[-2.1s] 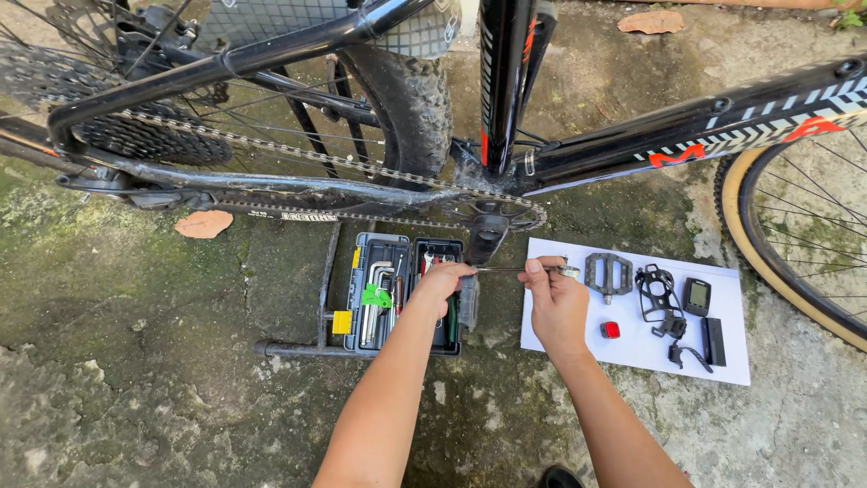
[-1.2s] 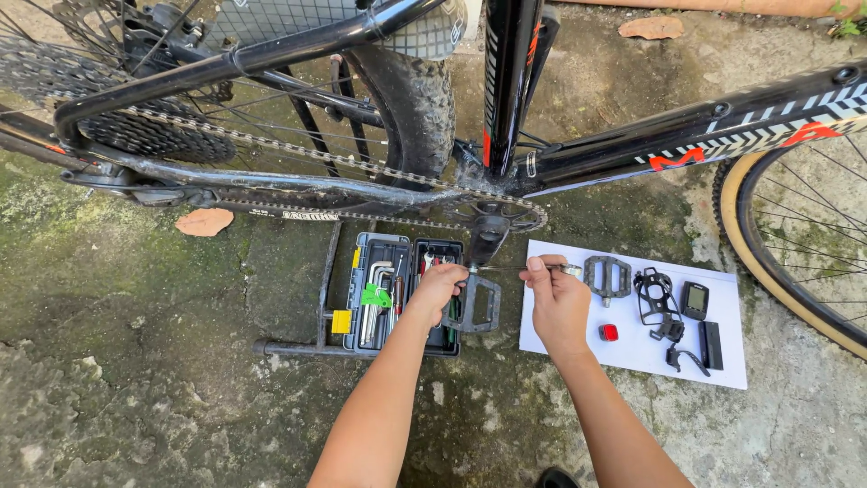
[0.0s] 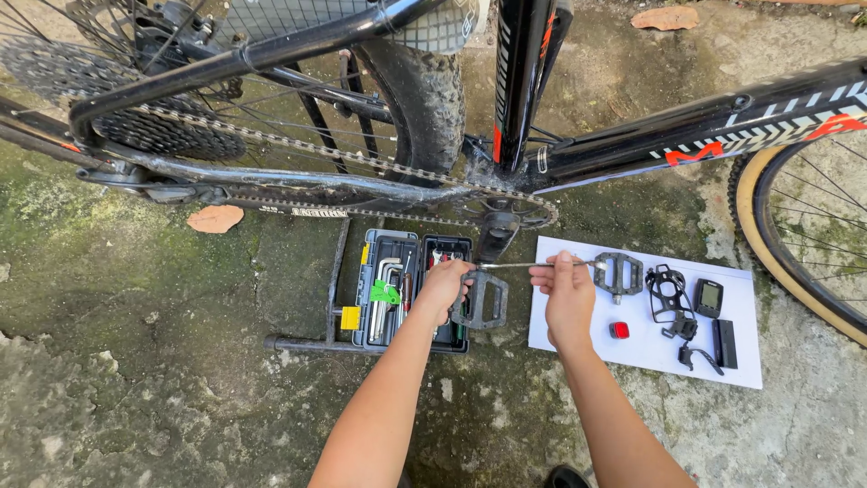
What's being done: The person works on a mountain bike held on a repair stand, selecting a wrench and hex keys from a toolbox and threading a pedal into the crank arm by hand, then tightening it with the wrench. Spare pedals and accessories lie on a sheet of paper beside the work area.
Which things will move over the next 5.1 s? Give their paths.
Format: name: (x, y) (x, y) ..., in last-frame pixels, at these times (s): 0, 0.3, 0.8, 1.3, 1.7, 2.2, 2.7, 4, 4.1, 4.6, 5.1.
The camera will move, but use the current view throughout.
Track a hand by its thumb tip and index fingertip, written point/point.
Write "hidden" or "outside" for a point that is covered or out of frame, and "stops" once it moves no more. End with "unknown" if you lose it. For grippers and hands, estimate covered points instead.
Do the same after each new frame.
silver wrench: (539, 264) (530, 271) (525, 278) (507, 260) (539, 279) (510, 286) (529, 285) (506, 273) (502, 273) (540, 272) (502, 290)
right hand: (566, 252)/(548, 260) (538, 266)/(527, 274) (528, 273)/(520, 277) (499, 260)/(503, 272) (564, 276)/(546, 278) (529, 279)/(516, 284) (560, 279)/(539, 283) (496, 272)/(503, 277) (493, 272)/(502, 273) (561, 263)/(545, 269) (511, 279)/(497, 286)

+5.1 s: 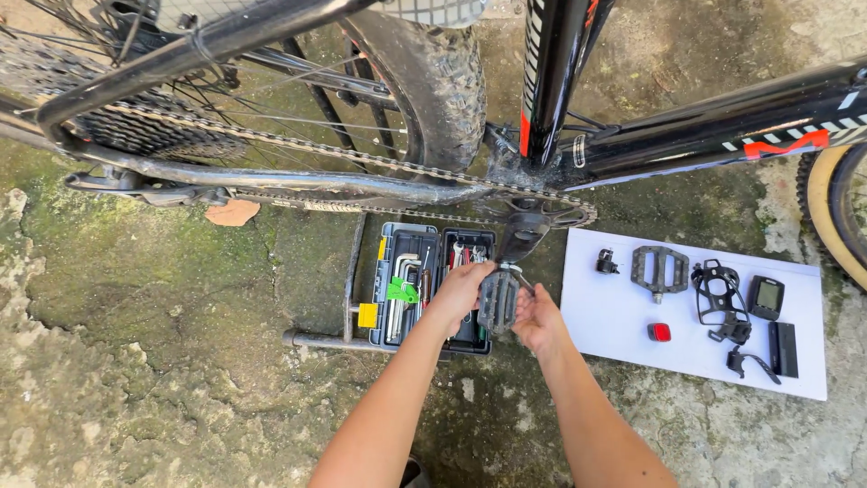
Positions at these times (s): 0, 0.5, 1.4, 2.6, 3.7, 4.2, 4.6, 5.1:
silver wrench: (528, 286) (571, 270) (544, 285) (556, 278) (558, 278) (562, 276) (564, 272) (548, 282)
open toolbox with tools: (432, 289) (432, 289) (432, 289) (467, 302) (482, 355) stops
left hand: (491, 265)/(499, 279) (481, 263)/(503, 268) (482, 260)/(498, 270) (437, 320)/(427, 311) (458, 378)/(416, 342) (450, 373)/(413, 330) (455, 292)/(450, 277) (458, 312)/(435, 267)
right hand: (538, 274)/(522, 282) (578, 264)/(571, 267) (561, 278)/(539, 282) (578, 274)/(557, 279) (580, 272)/(558, 277) (584, 269)/(560, 274) (586, 267)/(563, 269) (565, 273)/(544, 282)

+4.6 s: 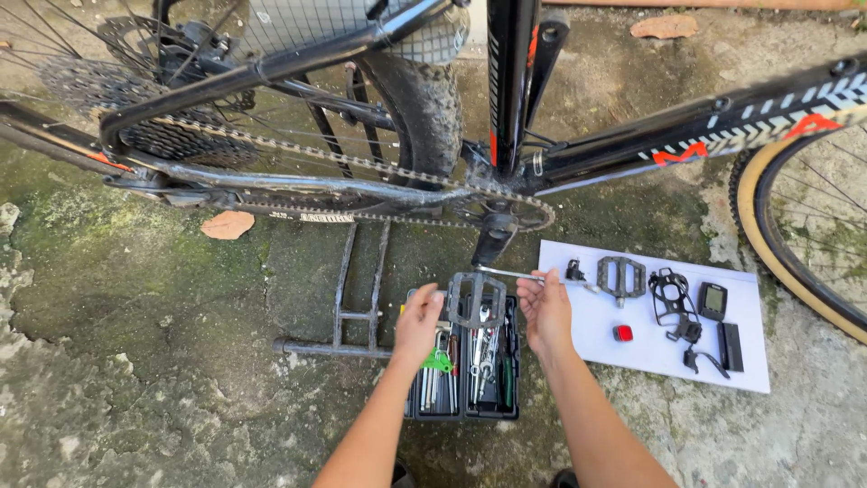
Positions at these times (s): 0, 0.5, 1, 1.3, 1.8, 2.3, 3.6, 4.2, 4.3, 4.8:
silver wrench: (536, 278) (523, 289) (527, 288) (527, 287) (528, 285) (529, 286) (519, 290) (495, 291) (497, 291) (509, 292)
open toolbox with tools: (461, 355) (461, 355) (461, 356) (486, 367) (501, 354) (475, 355) (411, 285) stops
left hand: (439, 296)/(434, 284) (441, 317)/(420, 276) (435, 343)/(401, 316) (454, 351)/(421, 335) (475, 327)/(450, 299) (436, 336)/(415, 320) (396, 260)/(374, 239) (466, 280)/(479, 272) (466, 280)/(481, 275) (474, 281)/(481, 269)
right hand: (555, 272)/(536, 275) (539, 281)/(520, 290) (543, 283)/(525, 290) (544, 281)/(526, 286) (545, 280)/(526, 287) (545, 281)/(528, 288) (540, 287)/(521, 287) (489, 280)/(479, 286) (479, 283)/(474, 290) (480, 295)/(476, 293)

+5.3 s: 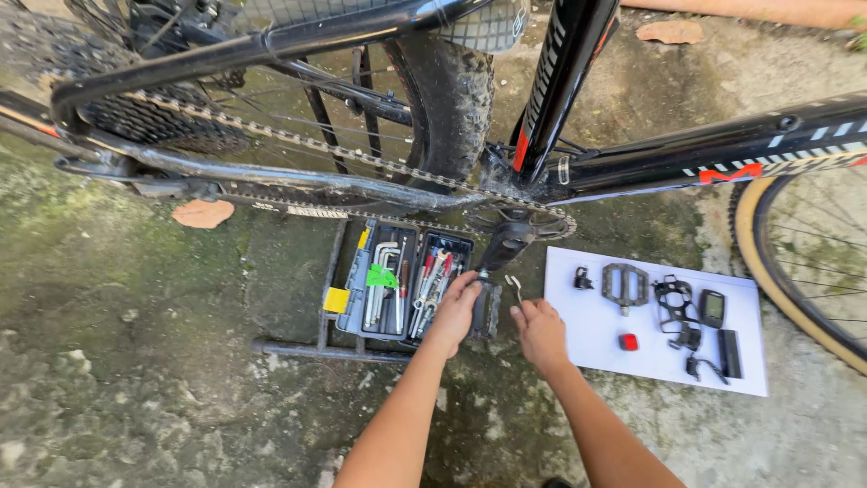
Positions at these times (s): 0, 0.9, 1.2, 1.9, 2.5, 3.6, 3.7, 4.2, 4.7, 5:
silver wrench: (519, 298) (527, 271) (529, 274) (528, 281) hidden (548, 280) (556, 279) (495, 265) (519, 269) (530, 271)
left hand: (477, 285)/(478, 276) (490, 290)/(479, 273) (492, 290)/(480, 273) (489, 290)/(478, 271) (484, 293)/(476, 274) (488, 289)/(469, 264) (488, 287)/(477, 264) (488, 278)/(486, 270) (476, 269)/(469, 265) (477, 265)/(466, 246)
right hand: (515, 309)/(521, 312) (539, 284)/(535, 286) (522, 287)/(526, 293) (537, 291)/(532, 283) (493, 297)/(487, 288) (573, 290)/(562, 286) (557, 288)/(554, 290) (496, 276)/(497, 263) (426, 269)/(445, 265) (410, 253)/(427, 252)

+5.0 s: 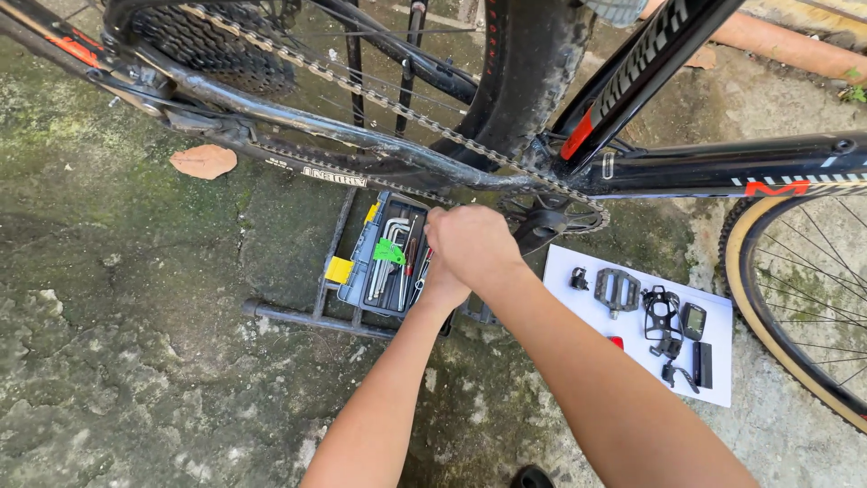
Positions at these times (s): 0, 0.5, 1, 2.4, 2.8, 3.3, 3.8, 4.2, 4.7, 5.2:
silver wrench: (542, 263) (551, 268) (519, 299) (554, 279) (470, 239) (450, 242) (440, 241) (474, 245) (536, 272) (538, 284)
grey platform pedal: (478, 304) (491, 295) (485, 300) (502, 297) (488, 293) stops
left hand: (491, 251)/(479, 232) (477, 278)/(478, 266) (471, 279)/(475, 268) (506, 293)/(504, 263) (480, 253)/(471, 252) (452, 238)/(457, 240) (447, 237)/(451, 237) (493, 251)/(488, 250) (518, 278)/(511, 255) (472, 274)/(472, 271)
right hand: (432, 230)/(448, 231) (620, 269)/(606, 263) (533, 294)/(523, 289) (554, 277)/(574, 268) (482, 253)/(485, 220) (523, 295)/(531, 286) (506, 306)/(498, 302) (505, 305)/(505, 294) (541, 276)/(549, 269) (583, 291)/(575, 290)

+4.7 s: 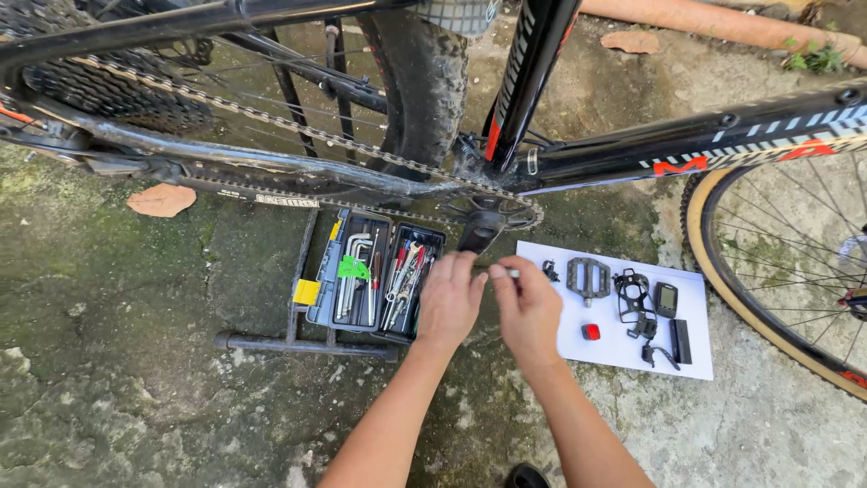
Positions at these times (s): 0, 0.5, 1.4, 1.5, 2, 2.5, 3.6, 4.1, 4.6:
silver wrench: (493, 271) (509, 282) (545, 282) (519, 281) (532, 265) (524, 279) (514, 285) (484, 294) (529, 278)
left hand: (478, 279)/(467, 257) (440, 280)/(441, 277) (467, 284)/(463, 267) (489, 295)/(483, 274) (448, 278)/(440, 263) (453, 284)/(447, 266) (450, 283)/(447, 266) (450, 284)/(448, 268) (493, 289)/(497, 269)
right hand: (498, 275)/(506, 266) (553, 283)/(545, 283) (561, 269)/(570, 267) (524, 272)/(534, 267) (583, 251)/(585, 250) (579, 282)/(577, 282) (548, 289)/(546, 293) (489, 311)/(497, 314) (545, 293)/(549, 285)

